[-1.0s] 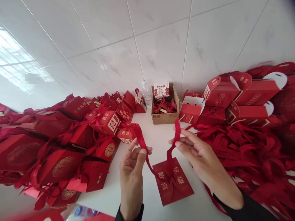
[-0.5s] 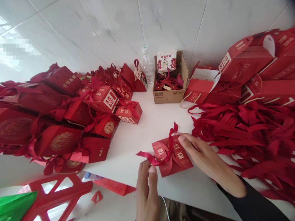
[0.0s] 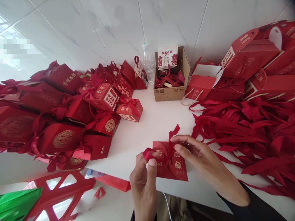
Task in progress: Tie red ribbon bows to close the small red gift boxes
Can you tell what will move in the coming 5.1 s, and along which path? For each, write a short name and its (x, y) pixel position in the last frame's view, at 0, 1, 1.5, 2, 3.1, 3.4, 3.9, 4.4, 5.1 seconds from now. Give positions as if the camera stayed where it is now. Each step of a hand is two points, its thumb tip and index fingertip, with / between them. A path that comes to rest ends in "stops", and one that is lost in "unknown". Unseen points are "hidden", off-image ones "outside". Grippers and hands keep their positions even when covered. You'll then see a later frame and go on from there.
red satin ribbon: (164, 153) (165, 155) (165, 155) (167, 148) (163, 146) (168, 147) (164, 148) (163, 151) (165, 147)
left hand: (152, 157)/(157, 151) (149, 156)/(158, 162) (153, 151)/(160, 149) (162, 143)/(168, 154) (171, 149)/(175, 149) (160, 143)/(164, 158) (156, 146)/(161, 149) (155, 145)/(158, 151) (164, 147)/(170, 153)
right hand: (174, 143)/(170, 141) (176, 138)/(180, 133) (178, 138)/(180, 130) (172, 137)/(170, 128) (169, 140)/(162, 132) (176, 135)/(168, 132) (170, 142)/(162, 135) (174, 143)/(166, 145) (170, 146)/(163, 145)

